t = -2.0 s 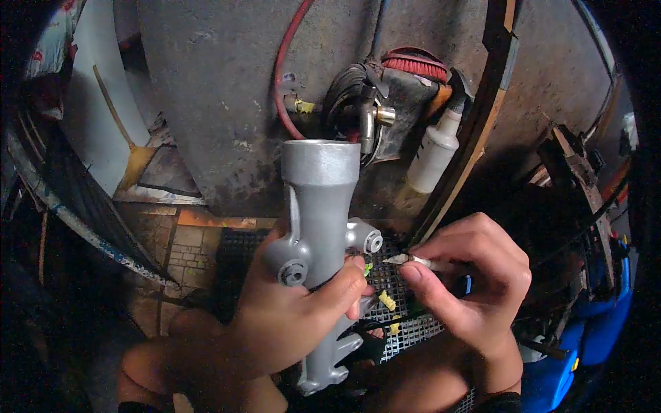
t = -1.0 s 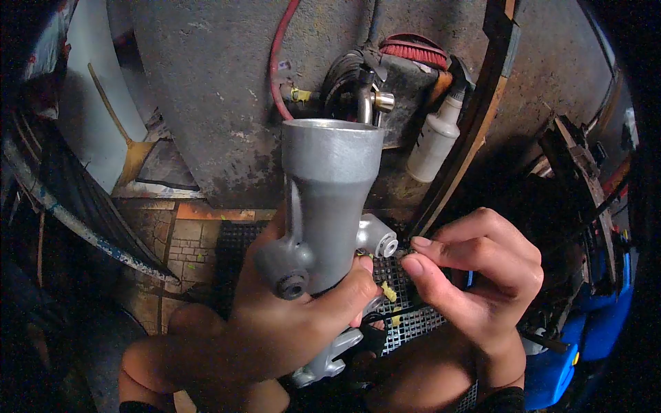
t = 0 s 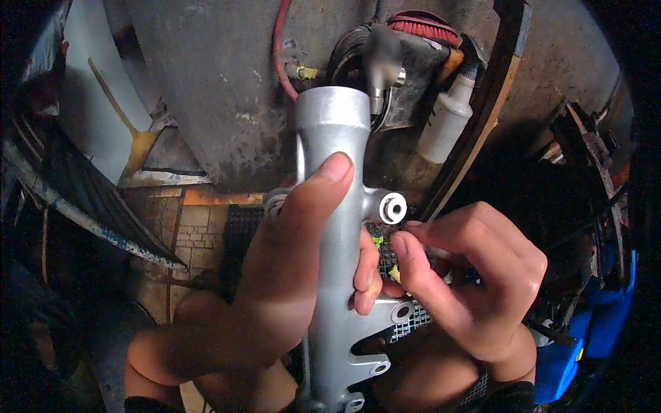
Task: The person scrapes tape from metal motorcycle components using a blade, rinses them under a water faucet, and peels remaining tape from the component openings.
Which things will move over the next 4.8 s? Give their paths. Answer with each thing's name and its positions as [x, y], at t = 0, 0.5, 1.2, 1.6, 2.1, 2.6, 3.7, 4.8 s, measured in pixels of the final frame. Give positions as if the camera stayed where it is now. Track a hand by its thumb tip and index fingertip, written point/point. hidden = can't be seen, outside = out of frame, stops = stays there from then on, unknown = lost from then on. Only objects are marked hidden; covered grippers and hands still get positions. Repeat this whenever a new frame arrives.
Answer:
silver motorcycle fork leg: [336, 258] [333, 258] [336, 253] [338, 252] [333, 237] [336, 219] [337, 196] [318, 206]
small craft blade with white handle: [413, 235] [420, 241] [423, 250] [425, 250] [435, 202] [403, 30] [383, 192] [363, 192]
metal faucet handle: [375, 41] [375, 41] [375, 41] [375, 41] [375, 41] [389, 19] [381, 32] [381, 32]
left hand: [335, 151]/[363, 195] [344, 147]/[375, 223] [375, 163]/[379, 251] [397, 178]/[383, 235] [366, 163]/[348, 177] [383, 198]/[360, 182] [355, 146]/[358, 159] [332, 135]/[337, 168]
right hand: [414, 247]/[429, 243] [411, 242]/[425, 238] [411, 238]/[428, 236] [412, 238]/[428, 234] [447, 208]/[466, 213] [388, 32]/[399, 35] [374, 201]/[388, 205] [352, 200]/[365, 206]

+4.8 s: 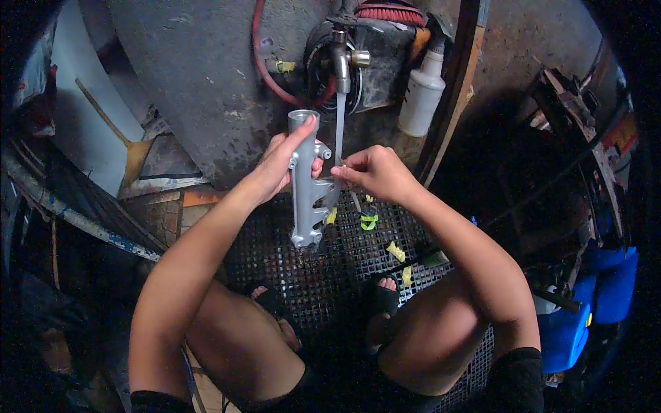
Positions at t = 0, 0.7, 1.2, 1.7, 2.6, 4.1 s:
silver motorcycle fork leg: [304, 181] [306, 203] [313, 206] [316, 206] [324, 199] [170, 295]
small craft blade with white handle: [345, 165] [358, 145] [352, 154] [354, 158] hidden hidden
left hand: [309, 117]/[319, 146] [278, 89]/[304, 138] [289, 92]/[327, 139] [291, 91]/[333, 143] [354, 149]/[343, 162] [179, 298]/[170, 293]
right hand: [335, 173]/[349, 179] [369, 148]/[371, 145] [367, 161]/[369, 148] [371, 166]/[373, 156] [405, 36]/[407, 38] [322, 118]/[343, 114]

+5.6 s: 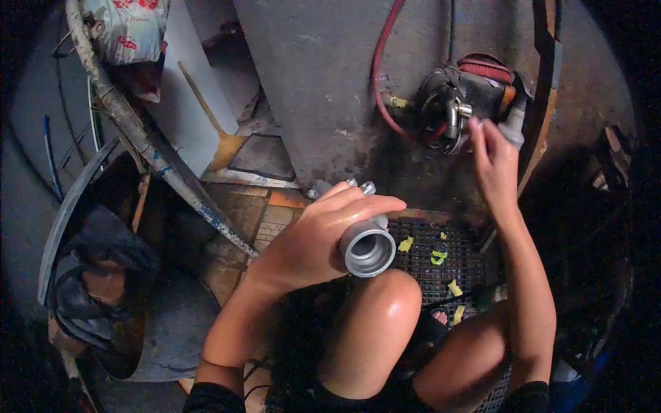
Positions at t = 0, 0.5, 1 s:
silver motorcycle fork leg: [356, 222] [430, 216] [432, 217]
small craft blade with white handle: [475, 122] [474, 103] [473, 85]
left hand: [389, 236]/[403, 204] [444, 196]/[443, 191] [447, 205]/[449, 194]
right hand: [470, 126]/[473, 138] [456, 91]/[463, 92] [464, 86]/[477, 92]

